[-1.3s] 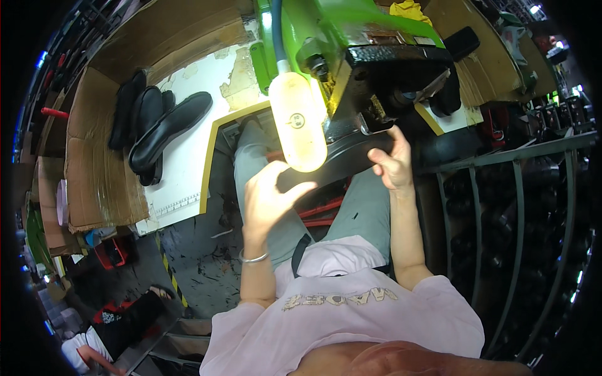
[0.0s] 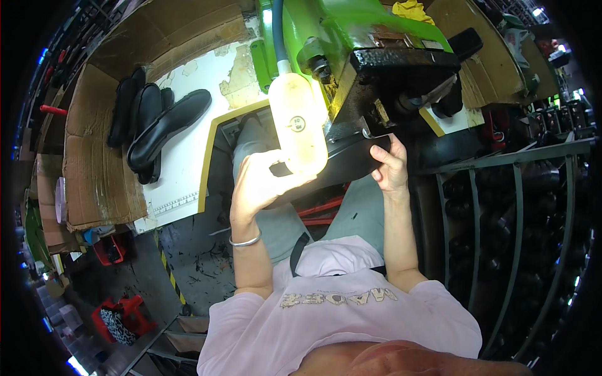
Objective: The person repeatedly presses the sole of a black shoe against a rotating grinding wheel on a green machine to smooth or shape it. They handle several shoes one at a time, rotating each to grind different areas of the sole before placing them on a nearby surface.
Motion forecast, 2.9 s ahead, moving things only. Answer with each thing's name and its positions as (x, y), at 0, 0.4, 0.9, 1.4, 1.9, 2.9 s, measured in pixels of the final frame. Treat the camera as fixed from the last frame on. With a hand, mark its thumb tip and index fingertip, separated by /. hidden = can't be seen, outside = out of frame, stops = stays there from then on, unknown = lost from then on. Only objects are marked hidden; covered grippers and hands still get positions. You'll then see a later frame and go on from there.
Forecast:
black shoe sole: (334, 163) (337, 163) (335, 159) (326, 167) (306, 175) (332, 165)
left hand: (309, 177)/(297, 162) (322, 182)/(296, 170) (310, 187)/(294, 169) (289, 181)/(277, 164) (273, 205)/(254, 187) (333, 160)/(312, 150)
right hand: (371, 148)/(378, 136) (377, 149)/(385, 130) (387, 138)/(389, 126) (378, 144)/(381, 136) (359, 153)/(364, 134) (378, 143)/(380, 132)

